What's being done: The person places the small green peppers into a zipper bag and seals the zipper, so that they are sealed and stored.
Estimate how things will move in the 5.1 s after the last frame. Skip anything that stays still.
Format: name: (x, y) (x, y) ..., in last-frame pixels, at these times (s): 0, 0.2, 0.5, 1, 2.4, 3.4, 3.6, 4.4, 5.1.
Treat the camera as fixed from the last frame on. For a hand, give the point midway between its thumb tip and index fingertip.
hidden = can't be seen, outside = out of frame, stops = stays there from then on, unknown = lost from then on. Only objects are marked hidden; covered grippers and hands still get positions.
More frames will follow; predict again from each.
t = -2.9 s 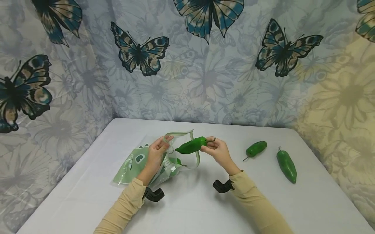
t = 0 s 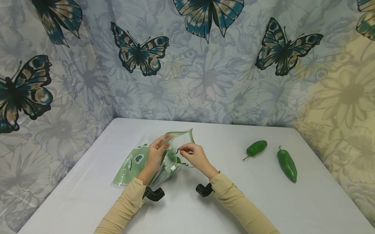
right hand: (184, 151) (183, 151) (187, 149) (213, 140) (242, 136) (261, 144) (261, 145) (263, 149) (263, 149)

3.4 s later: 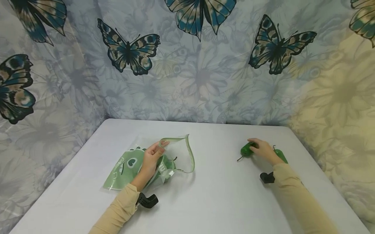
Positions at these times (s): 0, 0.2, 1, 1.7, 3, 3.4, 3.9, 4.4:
right hand: (255, 143) (255, 145) (257, 149) (257, 149) (255, 153) (253, 150) (251, 149) (251, 148)

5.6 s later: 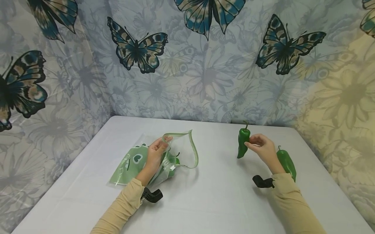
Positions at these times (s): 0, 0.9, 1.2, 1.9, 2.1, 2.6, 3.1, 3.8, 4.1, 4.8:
small green pepper: (243, 142) (232, 140) (231, 139) (229, 138) (224, 140) (219, 143) (212, 145) (195, 153) (188, 150) (182, 152)
right hand: (254, 141) (241, 138) (240, 138) (236, 137) (233, 140) (229, 144) (222, 142) (207, 151) (201, 149) (193, 150)

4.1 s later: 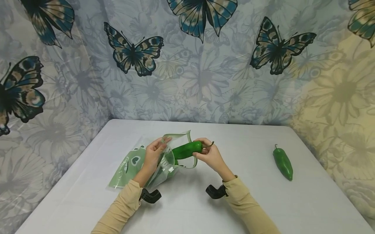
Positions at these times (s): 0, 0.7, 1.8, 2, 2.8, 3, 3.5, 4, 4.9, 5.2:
small green pepper: (186, 151) (180, 153) (174, 159) (174, 160) (172, 163) stops
right hand: (198, 149) (190, 150) (185, 158) (184, 158) (182, 160) (183, 161) (187, 159) (182, 162) (198, 160) (215, 157)

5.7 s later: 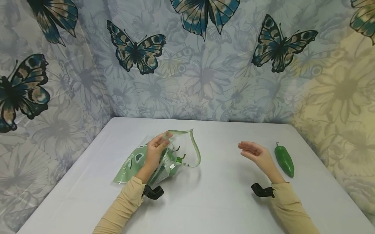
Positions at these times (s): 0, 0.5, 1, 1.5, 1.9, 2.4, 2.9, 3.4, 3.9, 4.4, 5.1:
small green pepper: (285, 161) (285, 161) (285, 161) (285, 161) (285, 159) (284, 158) (281, 155) (280, 151) (277, 145) (269, 140) (262, 135)
right hand: (247, 148) (268, 143) (286, 142) (297, 147) (293, 150) (291, 154) (290, 152) (288, 148) (285, 142) (279, 141) (275, 140)

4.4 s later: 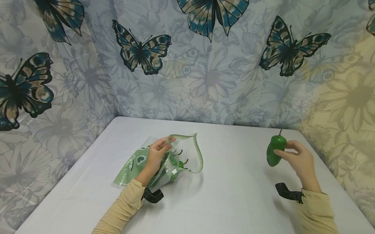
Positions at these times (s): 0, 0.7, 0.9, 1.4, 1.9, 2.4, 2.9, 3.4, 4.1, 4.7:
small green pepper: (276, 150) (270, 145) (265, 144) (250, 144) (234, 146) (212, 142) (193, 142) (182, 148) (180, 152) (180, 153)
right hand: (285, 149) (281, 147) (278, 146) (263, 145) (245, 142) (224, 139) (204, 139) (193, 147) (190, 151) (190, 152)

